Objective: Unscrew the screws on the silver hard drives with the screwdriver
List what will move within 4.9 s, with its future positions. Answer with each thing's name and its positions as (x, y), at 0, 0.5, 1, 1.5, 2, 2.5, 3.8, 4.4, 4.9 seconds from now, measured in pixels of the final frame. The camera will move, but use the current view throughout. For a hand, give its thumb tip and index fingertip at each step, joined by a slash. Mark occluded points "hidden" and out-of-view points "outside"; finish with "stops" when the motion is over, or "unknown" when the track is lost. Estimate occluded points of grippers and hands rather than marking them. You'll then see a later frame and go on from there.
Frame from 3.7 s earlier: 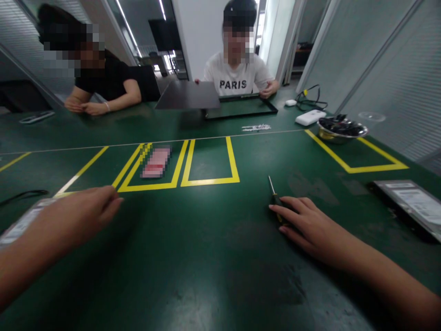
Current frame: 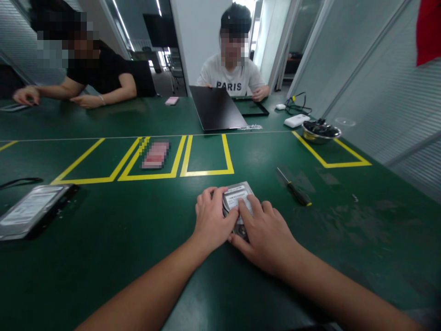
left hand: (233, 206)/(227, 191) (240, 209)/(231, 189) (243, 214)/(232, 189) (242, 213)/(233, 190) (241, 212)/(233, 191) (237, 212)/(233, 190) (236, 215)/(229, 188) (235, 200)/(238, 198) (223, 195)/(227, 191)
right hand: (230, 234)/(238, 204) (282, 215)/(276, 211) (344, 190)/(350, 185) (347, 191)/(347, 190) (350, 194)/(351, 195) (354, 194)/(352, 197) (234, 187)/(234, 192) (236, 196)/(235, 201) (236, 208)/(224, 193)

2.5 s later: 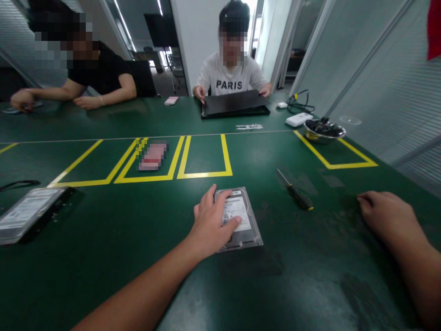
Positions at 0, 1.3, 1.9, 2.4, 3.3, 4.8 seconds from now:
silver hard drive: (238, 218) (234, 224) (233, 222) (233, 222) (229, 222) (233, 225)
left hand: (234, 217)/(231, 193) (233, 220)/(226, 191) (230, 206)/(233, 204) (218, 201)/(222, 196) (211, 192)/(207, 191) (213, 194)/(214, 196)
right hand: (359, 198)/(357, 201) (230, 191)/(230, 197) (232, 202)/(231, 207) (231, 215)/(218, 199) (220, 246)/(213, 222) (215, 272)/(208, 227)

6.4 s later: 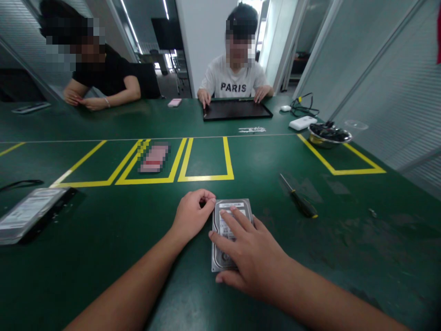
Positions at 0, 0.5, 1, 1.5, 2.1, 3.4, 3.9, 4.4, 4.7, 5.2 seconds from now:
black and yellow screwdriver: (298, 198) (298, 198) (294, 196) (277, 135) (241, 145) (216, 168) (214, 171) stops
right hand: (218, 282)/(210, 235) (290, 215)/(295, 213) (304, 202)/(310, 207) (283, 125)/(280, 126) (246, 128)/(242, 127) (217, 160)/(220, 159) (213, 165)/(215, 163) stops

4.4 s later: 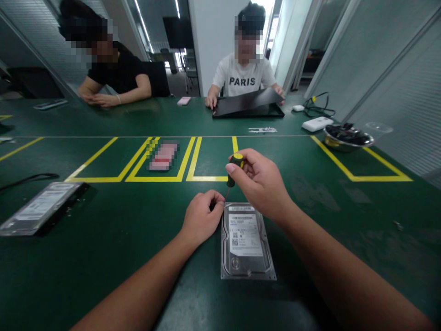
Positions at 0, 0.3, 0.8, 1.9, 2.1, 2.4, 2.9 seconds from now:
right hand: (228, 166)/(230, 165) (228, 166)/(230, 165) (227, 168)/(229, 165) (228, 167)/(229, 164) (226, 168)/(230, 166) (225, 169)/(229, 167) (225, 177)/(221, 162)

